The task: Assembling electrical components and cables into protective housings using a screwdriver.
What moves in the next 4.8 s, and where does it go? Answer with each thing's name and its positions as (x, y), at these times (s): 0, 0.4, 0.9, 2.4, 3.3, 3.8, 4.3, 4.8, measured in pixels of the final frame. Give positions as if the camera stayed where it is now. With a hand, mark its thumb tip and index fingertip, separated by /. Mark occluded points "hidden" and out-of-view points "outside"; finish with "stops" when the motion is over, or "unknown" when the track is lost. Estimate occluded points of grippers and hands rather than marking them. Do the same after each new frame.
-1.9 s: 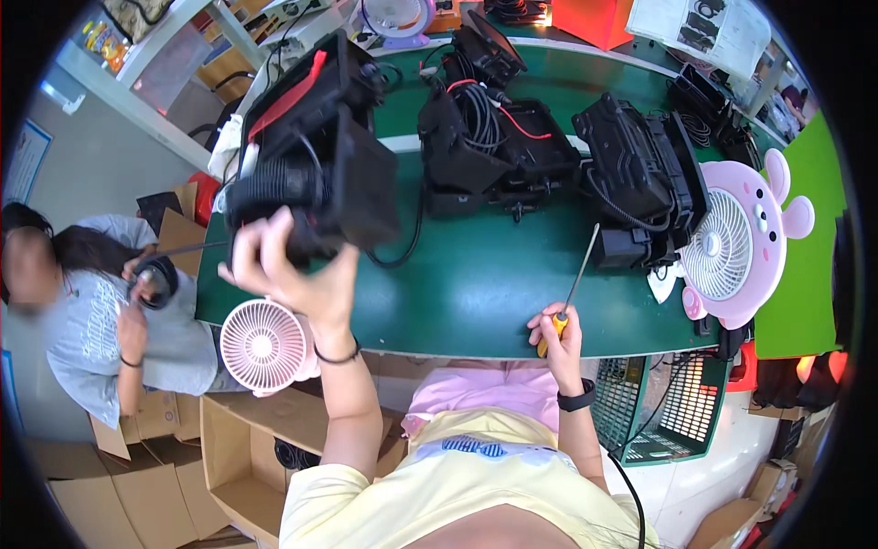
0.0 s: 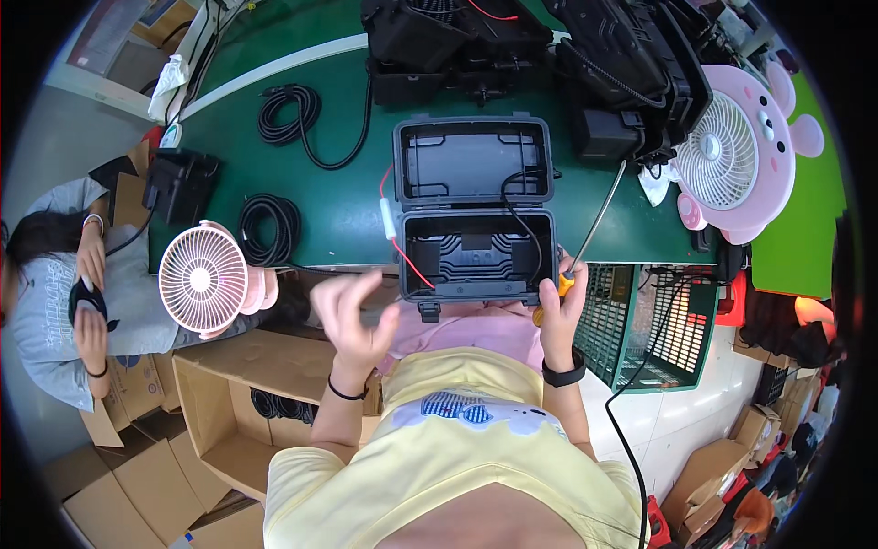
yellow-handled screwdriver: (579, 255) (577, 249) (584, 242) (628, 206) (594, 198) (583, 164) (582, 180) (591, 190)
black hinged plastic housing: (475, 220) (475, 217) (477, 207) (473, 200) (451, 193) stops
left hand: (397, 296)/(376, 275) (413, 263)/(382, 214) (436, 272)/(451, 257) (446, 287)/(429, 265) (432, 255)/(417, 251) (424, 238)/(385, 228) (420, 235)/(396, 213) (422, 229)/(390, 215)
right hand: (537, 282)/(556, 268) (537, 278)/(555, 266) (544, 274)/(567, 254) (556, 199)/(594, 210) (535, 206)/(567, 212) (537, 167)/(565, 177) (531, 181)/(560, 192) (531, 189)/(562, 203)

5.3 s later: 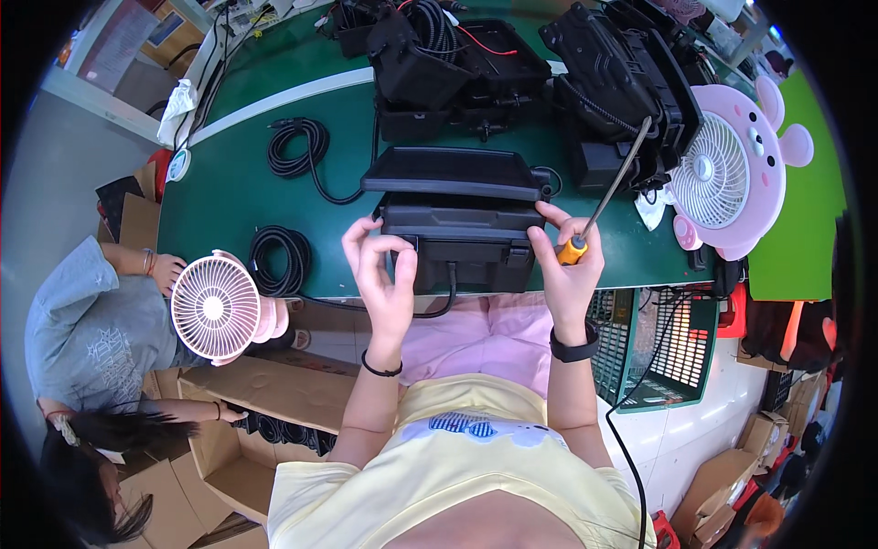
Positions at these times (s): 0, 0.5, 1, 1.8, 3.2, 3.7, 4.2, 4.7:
yellow-handled screwdriver: (589, 226) (559, 268) (529, 217) (534, 254) (450, 302) (475, 334) (547, 223) (558, 209)
black hinged plastic housing: (457, 224) (454, 225) (413, 237) (408, 208) (396, 206) (399, 223) (416, 254) (415, 247)
left hand: (418, 254)/(394, 234) (415, 268)/(373, 205) (378, 276)/(331, 240) (410, 232)/(392, 182) (360, 212)/(367, 199) (354, 233)/(361, 221) (390, 292)/(327, 318) (403, 302)/(337, 254)
right hand: (531, 228)/(561, 241) (498, 290)/(534, 287) (477, 237)/(513, 235) (528, 279)/(536, 249) (480, 340)/(464, 303) (485, 359)/(482, 322) (508, 225)/(526, 228) (501, 218)/(530, 217)

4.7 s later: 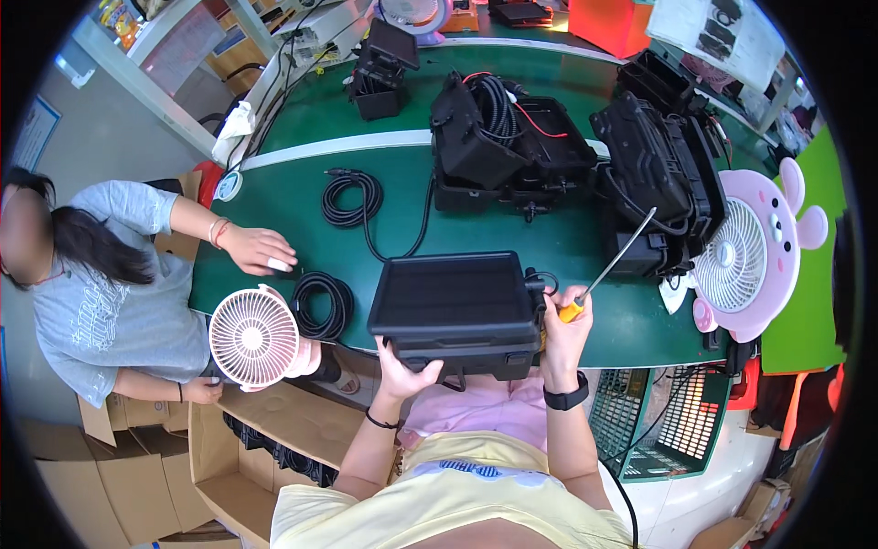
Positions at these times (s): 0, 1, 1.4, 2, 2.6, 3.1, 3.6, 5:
yellow-handled screwdriver: (589, 291) (575, 311) (568, 322) (574, 312) (572, 338) (591, 346) (615, 344) (611, 342)
black hinged plastic housing: (456, 313) (259, 201) stops
black hinged plastic housing: (383, 70) (383, 70) (378, 65) (370, 131) (494, 268) (517, 311) (534, 309) (527, 315)
coiled black cable: hidden hidden hidden hidden (459, 280) (459, 280) (517, 339) (369, 267)
left hand: (437, 361)/(382, 308) (304, 134)/(291, 123) (362, 85)/(349, 87) (312, 161)/(310, 155) (434, 296)/(435, 269) (511, 381)/(508, 362) (505, 353)/(516, 321) (467, 367)/(485, 350)
right hand: (537, 295)/(563, 297) (542, 313)/(555, 318) (532, 319)/(546, 327) (538, 311)/(550, 318) (529, 345)/(552, 338) (549, 359)/(574, 349) (573, 361)/(598, 352) (572, 362)/(594, 353)

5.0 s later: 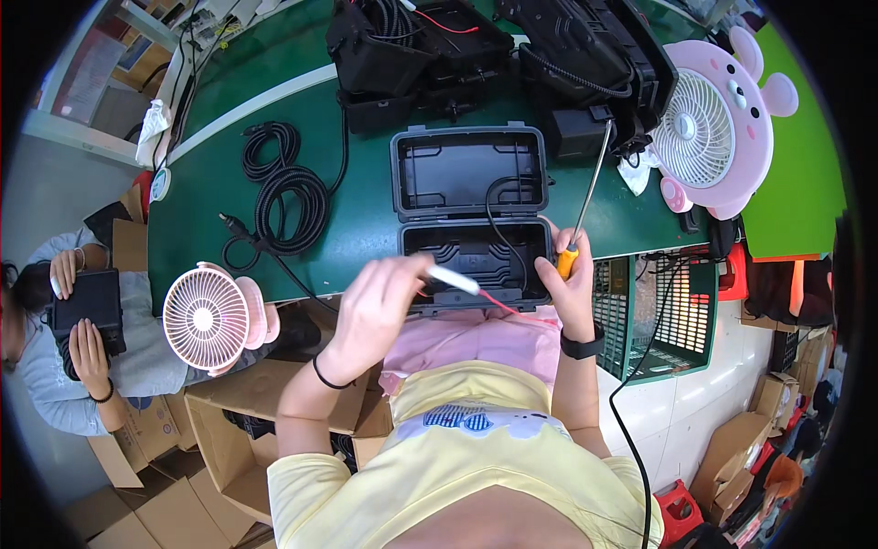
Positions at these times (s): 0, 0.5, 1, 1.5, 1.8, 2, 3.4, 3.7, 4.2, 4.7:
yellow-handled screwdriver: (576, 233) (577, 235) (566, 157) (572, 171) (571, 171) (563, 191) (548, 227) (536, 214) (527, 194) (536, 217)
black hinged plastic housing: (473, 220) (472, 217) (466, 238) (421, 208) (416, 210) (413, 200) (415, 201) (398, 229) (402, 231) (396, 214)
left hand: (416, 290)/(429, 266) (475, 282)/(474, 252) (474, 317)/(504, 279) (460, 284)/(466, 248) (421, 290)/(405, 264) (414, 271)/(372, 246) (377, 244)/(335, 195) (355, 258)/(329, 208) (364, 255)/(328, 217) (358, 249)/(327, 219)
right hand: (537, 263)/(559, 248) (535, 260)/(561, 249) (533, 182)/(558, 178) (505, 186)/(541, 187) (507, 186)/(542, 188) (508, 199)/(539, 208) (486, 252)/(523, 244) (472, 225)/(511, 225) (471, 222)/(508, 215) (520, 235)/(524, 219)

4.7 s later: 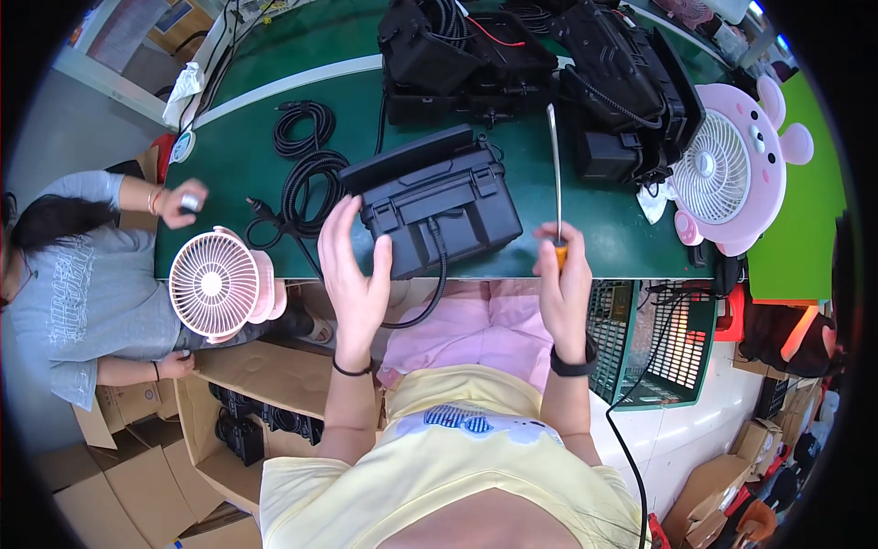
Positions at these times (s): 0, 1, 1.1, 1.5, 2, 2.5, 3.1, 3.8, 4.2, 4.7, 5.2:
yellow-handled screwdriver: (558, 229) (484, 291) (485, 291) (477, 299) (483, 316) (569, 222) (537, 198) (508, 233) (517, 234) (536, 245) (570, 248)
black hinged plastic housing: (435, 203) (439, 198) (438, 198) (431, 194) (429, 191) (442, 198) (407, 218) (230, 169) stops
black hinged plastic housing: (457, 47) (457, 47) (457, 47) (457, 47) (457, 47) (457, 47) (457, 47) (457, 47) (464, 43) (372, 118) (471, 209)
coiled black cable: (446, 19) (446, 19) (446, 19) (446, 19) (446, 19) (446, 19) (446, 19) (446, 19) (446, 19) (338, 143) (460, 230)
left hand: (384, 235)/(359, 201) (403, 197)/(408, 181) (401, 196)/(407, 180) (392, 191)/(398, 175) (393, 191)/(399, 172) (457, 208)/(458, 151) (424, 257)/(445, 235) (374, 72)/(363, 23) (428, 75)/(423, 46) (421, 193)/(402, 206) (525, 314)/(532, 290)
right hand: (541, 244)/(547, 230) (501, 335)/(499, 291) (499, 337)/(497, 291) (487, 339)/(486, 289) (479, 334)/(467, 289) (541, 222)/(550, 216) (492, 204)/(515, 201) (484, 244)/(487, 240) (493, 246)/(496, 244) (502, 259)/(515, 256) (537, 257)/(557, 256)

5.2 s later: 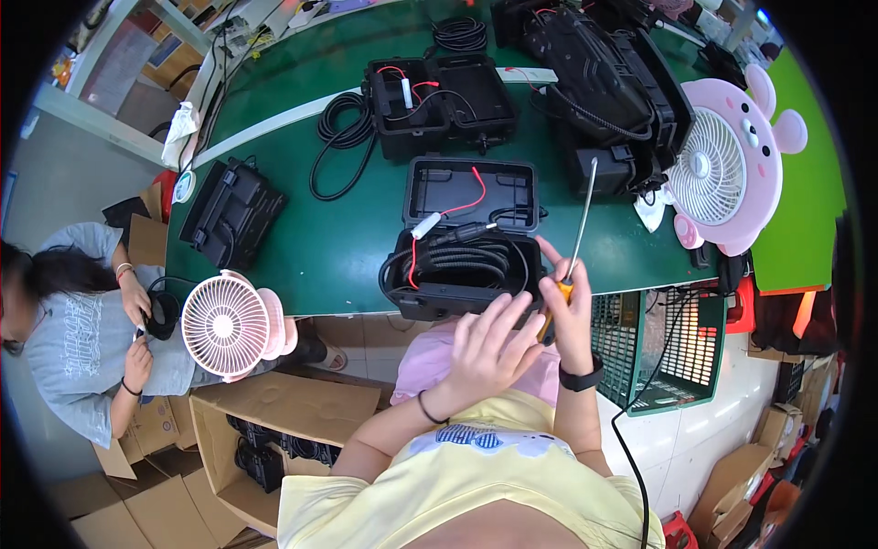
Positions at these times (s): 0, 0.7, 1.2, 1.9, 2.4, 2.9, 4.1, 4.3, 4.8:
yellow-handled screwdriver: (569, 269) (570, 275) (577, 275) (573, 272) (582, 219) (600, 219) (575, 238) (565, 236) (570, 256)
black hinged plastic housing: (469, 239) (472, 254) (478, 254) (479, 248) (481, 253) (462, 239) (452, 225) stops
coiled black cable: (460, 261) (359, 239) (321, 279) stops
left hand: (528, 339)/(533, 317) (335, 260)/(288, 240) (418, 358)/(446, 347) (463, 287)/(471, 269) (513, 353)/(529, 294) (521, 314)/(500, 270) (439, 275)/(398, 276) (439, 277)/(405, 266) (413, 260)/(375, 235)
right hand: (537, 281)/(557, 278) (533, 296)/(558, 285) (541, 291)/(565, 282) (540, 288)/(562, 283) (549, 234)/(575, 231) (546, 226)/(584, 234) (531, 244)/(559, 255) (526, 240)/(553, 250) (530, 255)/(555, 267)

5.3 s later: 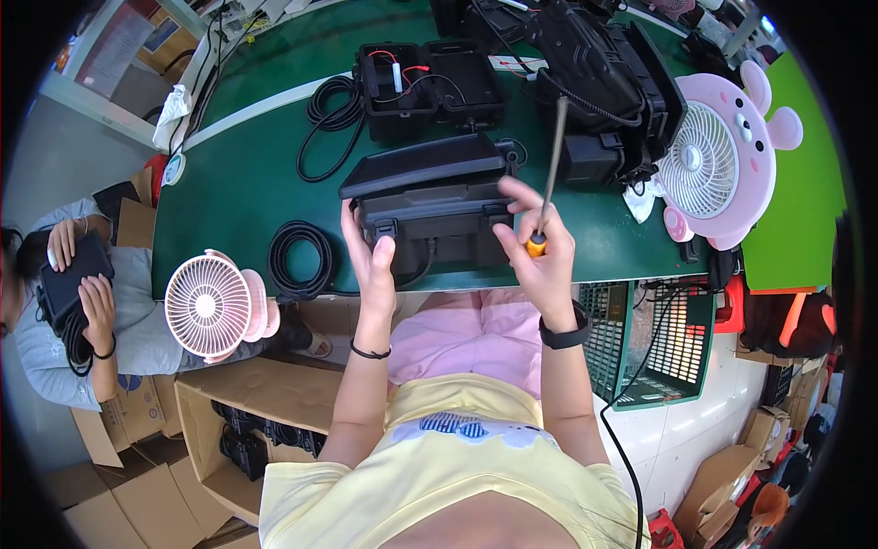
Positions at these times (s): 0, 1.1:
yellow-handled screwdriver: (543, 217) (477, 233)
right hand: (497, 232)/(528, 240) (482, 239)/(501, 243)

